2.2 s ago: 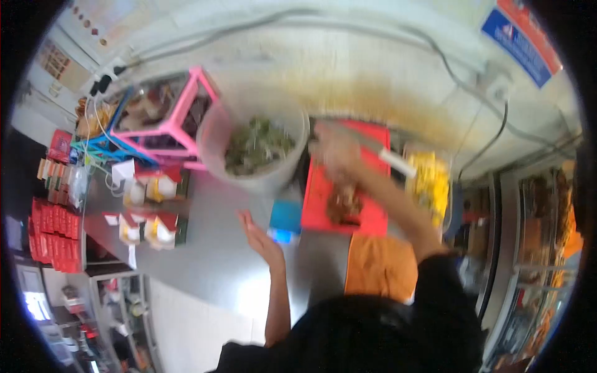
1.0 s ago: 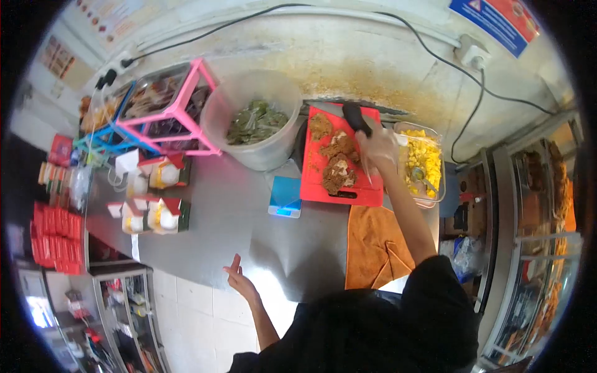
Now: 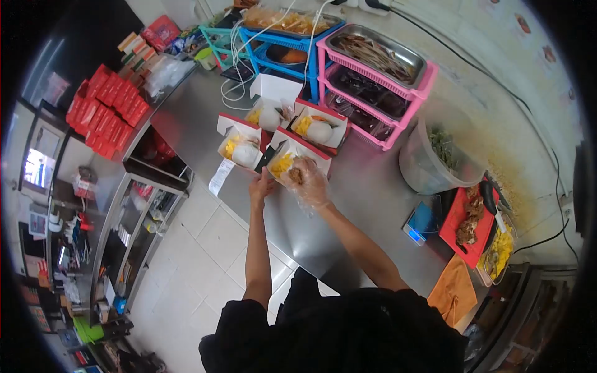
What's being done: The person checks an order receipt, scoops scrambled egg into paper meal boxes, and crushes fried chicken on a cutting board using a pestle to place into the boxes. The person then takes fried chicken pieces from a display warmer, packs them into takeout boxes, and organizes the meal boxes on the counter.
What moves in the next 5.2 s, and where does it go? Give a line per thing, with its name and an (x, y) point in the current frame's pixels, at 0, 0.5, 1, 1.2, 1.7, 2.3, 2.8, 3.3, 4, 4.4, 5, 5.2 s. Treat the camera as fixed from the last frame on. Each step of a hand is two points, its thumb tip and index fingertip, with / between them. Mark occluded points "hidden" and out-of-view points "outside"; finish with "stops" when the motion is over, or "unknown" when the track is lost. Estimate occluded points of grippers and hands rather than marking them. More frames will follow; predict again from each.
crushed fried chicken piece: (296, 174) (311, 165) (312, 179) stops
crushed fried chicken piece: (466, 232) (466, 232) (473, 215) (476, 213) (321, 121) (333, 135) stops
crushed fried chicken piece: (474, 210) (474, 210) (474, 210) (474, 210) (474, 210) (476, 203) (471, 202) (239, 144) hidden hidden (252, 148) (252, 148)
crushed fried chicken piece: (472, 192) (472, 192) (472, 192) (472, 192) (472, 192) (472, 192) (472, 192) (472, 192) (472, 192) (472, 190) (266, 98) hidden
red paper meal box with rice and egg: (294, 165) (297, 164) (317, 167) (317, 167) (302, 163) (297, 170) stops
left hand: (266, 171)/(269, 178) (269, 171)/(272, 176) (256, 166)/(254, 163) (312, 140)/(308, 130) (302, 173)/(299, 162) (280, 168)/(280, 162) (227, 163)/(223, 159) (218, 151)/(217, 149) (205, 190)/(212, 196) (222, 180)/(226, 186) (241, 123)/(240, 119) (204, 146)/(207, 146)
right hand: (291, 175)/(299, 165) (304, 175)/(309, 164) (467, 218)/(484, 219) (473, 217)/(482, 214) (315, 123)/(327, 115) (480, 199)/(489, 203) (466, 189)/(468, 185) (232, 151)/(237, 141) (477, 186)/(486, 183) (465, 188)/(467, 189) (263, 107)/(267, 103) (260, 109)/(266, 108)

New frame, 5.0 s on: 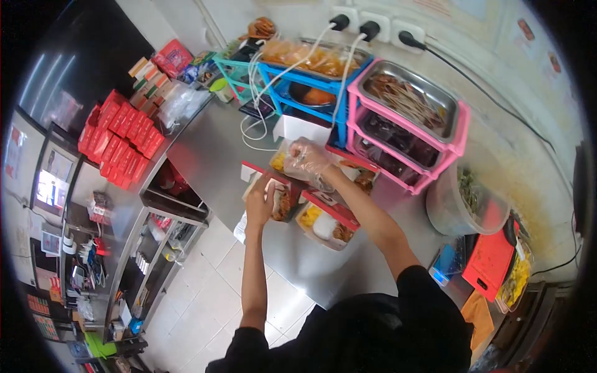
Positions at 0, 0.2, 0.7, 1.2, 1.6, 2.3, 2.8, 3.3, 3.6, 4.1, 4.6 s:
left hand: (271, 181)/(268, 175) (231, 207)/(234, 206) (435, 345)/(436, 338) outside unknown
right hand: (292, 160)/(296, 154) (288, 160)/(294, 158) (504, 331)/(512, 292) unknown

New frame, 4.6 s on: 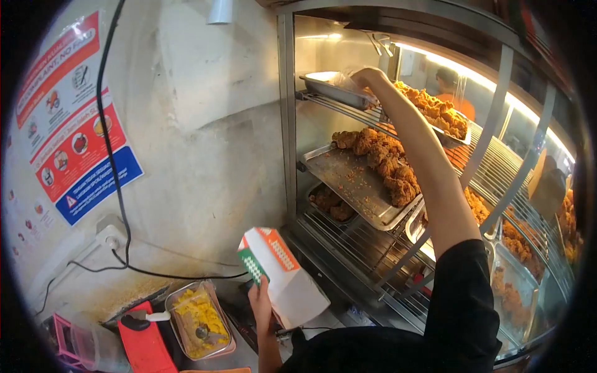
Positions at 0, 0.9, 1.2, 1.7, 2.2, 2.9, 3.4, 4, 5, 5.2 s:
green and orange takeout box: (284, 277) (275, 238) (287, 228) (289, 229) (287, 230) (285, 308) outside outside (189, 372) (189, 372)
green and orange takeout box: hidden hidden hidden hidden hidden hidden (276, 366) outside (236, 350) (255, 303)
stack of green and orange takeout boxes: (284, 279) (260, 229) (276, 223) (281, 222) (279, 221) (272, 304) outside outside outside (256, 319)
handful of small fried chicken pieces: hidden hidden (292, 143) (286, 249) (289, 256) (293, 326) outside outside outside outside
left hand: (262, 277)/(271, 276) (258, 233)/(250, 221) (270, 218)/(263, 207) (269, 215)/(263, 205) (265, 216)/(260, 206) (257, 307)/(253, 296) outside/(280, 370) outside (215, 360)/(222, 354) (234, 310)/(244, 305)
right hand: (351, 90)/(350, 90) (316, 76)/(315, 61) (274, 161)/(280, 136) (296, 226)/(295, 218) (299, 205)/(292, 205) (288, 286)/(287, 269) (314, 370)/(308, 363) outside (329, 64)/(333, 63) (358, 74)/(361, 72)

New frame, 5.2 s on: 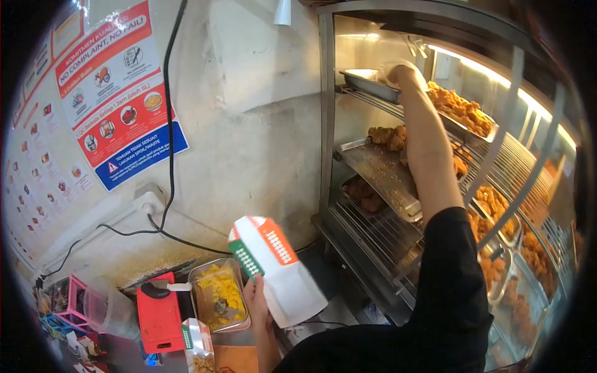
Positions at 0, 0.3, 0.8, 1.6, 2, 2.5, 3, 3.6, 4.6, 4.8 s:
green and orange takeout box: (277, 270) (307, 210) (284, 166) (323, 162) (318, 158) (311, 162) (282, 209) (229, 339) (211, 294) (211, 294)
green and orange takeout box: hidden hidden hidden hidden hidden hidden hidden outside (280, 314) (292, 283)
stack of green and orange takeout boxes: (277, 272) (301, 222) (300, 193) (334, 181) (328, 174) (325, 182) (295, 224) outside (281, 315) (292, 285)
handful of small fried chicken pieces: hidden hidden (404, 83) (380, 51) (322, 169) (319, 204) (293, 244) (241, 350) (225, 341) (225, 341)
left hand: (257, 274)/(266, 272) (295, 227)/(296, 228) (295, 194)/(293, 199) (315, 168)/(326, 176) (309, 163)/(319, 170) (303, 174)/(315, 177) (265, 222)/(283, 227) outside (274, 323)/(281, 325) (273, 283)/(279, 291)
right hand: (390, 70)/(392, 68) (388, 73)/(394, 70) (401, 80)/(407, 75) (378, 43)/(388, 42) (328, 184)/(331, 175) (336, 172)/(344, 165) (313, 213)/(313, 209) (244, 330)/(243, 327) (278, 286)/(280, 264) (317, 166)/(323, 148)

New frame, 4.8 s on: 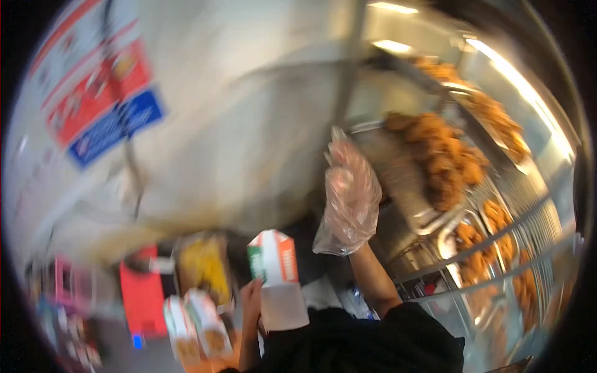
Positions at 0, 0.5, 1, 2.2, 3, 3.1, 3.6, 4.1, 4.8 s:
green and orange takeout box: (278, 280) (298, 192) (315, 181) (300, 195) (286, 201) (284, 201) (260, 222) (222, 265) (226, 346)
stack of green and orange takeout boxes: (278, 282) (297, 194) (313, 183) (300, 197) (285, 203) (285, 202) (258, 230) (187, 331) (230, 345)
handful of small fried chicken pieces: hidden hidden (433, 71) (296, 225) (287, 235) (286, 235) (262, 259) (232, 300) (250, 359)
left hand: (258, 278)/(264, 286) (277, 187)/(283, 189) (290, 172)/(300, 177) (272, 185)/(286, 191) (258, 194)/(273, 194) (258, 194)/(272, 193) (223, 225)/(240, 229) (180, 340)/(181, 335) (219, 353)/(229, 346)
right hand: (331, 174)/(342, 150) (410, 54)/(425, 51) (419, 57)/(429, 54) (297, 208)/(298, 191) (309, 180)/(319, 171) (306, 190)/(316, 182) (271, 221)/(272, 213) (232, 262)/(230, 256) (222, 339)/(217, 331)

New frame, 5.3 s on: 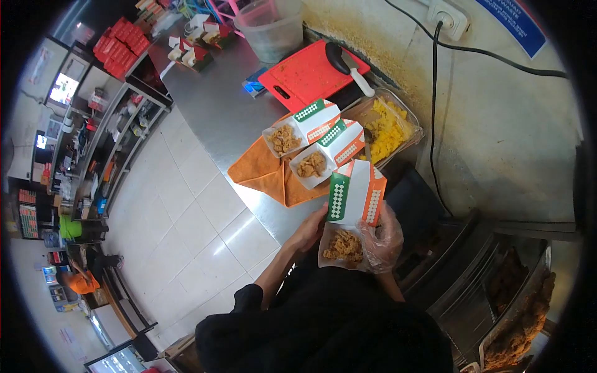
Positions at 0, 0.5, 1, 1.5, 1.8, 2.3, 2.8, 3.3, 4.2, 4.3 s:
green and orange takeout box: (351, 219) (355, 220) (354, 218) (357, 223) (352, 230) (363, 226) (284, 110) (258, 114) hidden hidden
stack of green and orange takeout boxes: (347, 219) (351, 219) (351, 218) (351, 213) (355, 201) (348, 188) (216, 210) (216, 210) (487, 223) (490, 224)
handful of small fried chicken pieces: (343, 248) (346, 248) (347, 247) (350, 248) (348, 248) (349, 244) (274, 132) (249, 124) hidden hidden
left hand: (325, 202)/(341, 206) (333, 205)/(346, 210) (329, 203)/(342, 202) (334, 206)/(348, 212) (329, 203)/(340, 201) (331, 207)/(339, 211) (207, 217)/(211, 212) (203, 219)/(210, 214) (488, 200)/(482, 208) (491, 203)/(485, 211)
right hand: (367, 221)/(382, 202) (374, 214)/(389, 205) (373, 215)/(386, 209) (382, 207)/(400, 185) (374, 225)/(382, 204) (381, 223)/(383, 216) (299, 117)/(304, 117) (273, 126)/(279, 122) unknown

